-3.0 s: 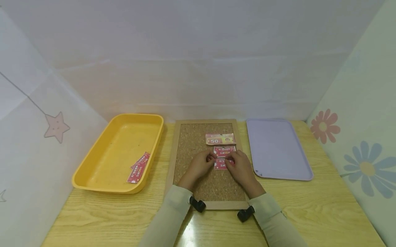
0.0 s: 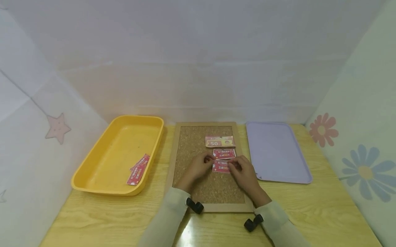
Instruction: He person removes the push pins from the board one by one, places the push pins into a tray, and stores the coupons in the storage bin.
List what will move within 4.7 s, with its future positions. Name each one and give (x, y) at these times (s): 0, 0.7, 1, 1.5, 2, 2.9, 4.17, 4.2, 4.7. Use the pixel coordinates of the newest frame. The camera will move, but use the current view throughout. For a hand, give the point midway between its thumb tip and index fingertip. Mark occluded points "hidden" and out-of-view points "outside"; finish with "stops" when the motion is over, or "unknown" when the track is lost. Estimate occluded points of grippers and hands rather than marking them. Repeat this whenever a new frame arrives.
red coupon: (222, 167) (209, 163) (197, 155) (186, 154) (177, 153) (162, 151) (137, 157) (136, 157) (138, 161)
small red push pin: (228, 162) (245, 164) (251, 164) (253, 163) (258, 164) (260, 167) hidden hidden hidden
left hand: (210, 159) (194, 157) (182, 151) (170, 150) (160, 150) (145, 149) (118, 157) (118, 157) (121, 160)
right hand: (224, 163) (241, 165) (246, 164) (249, 164) (254, 165) (256, 167) stops

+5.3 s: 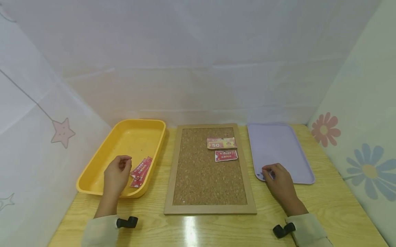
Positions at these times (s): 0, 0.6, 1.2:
left hand: (125, 159) (163, 152) (196, 154)
right hand: (257, 171) (247, 166) (228, 156)

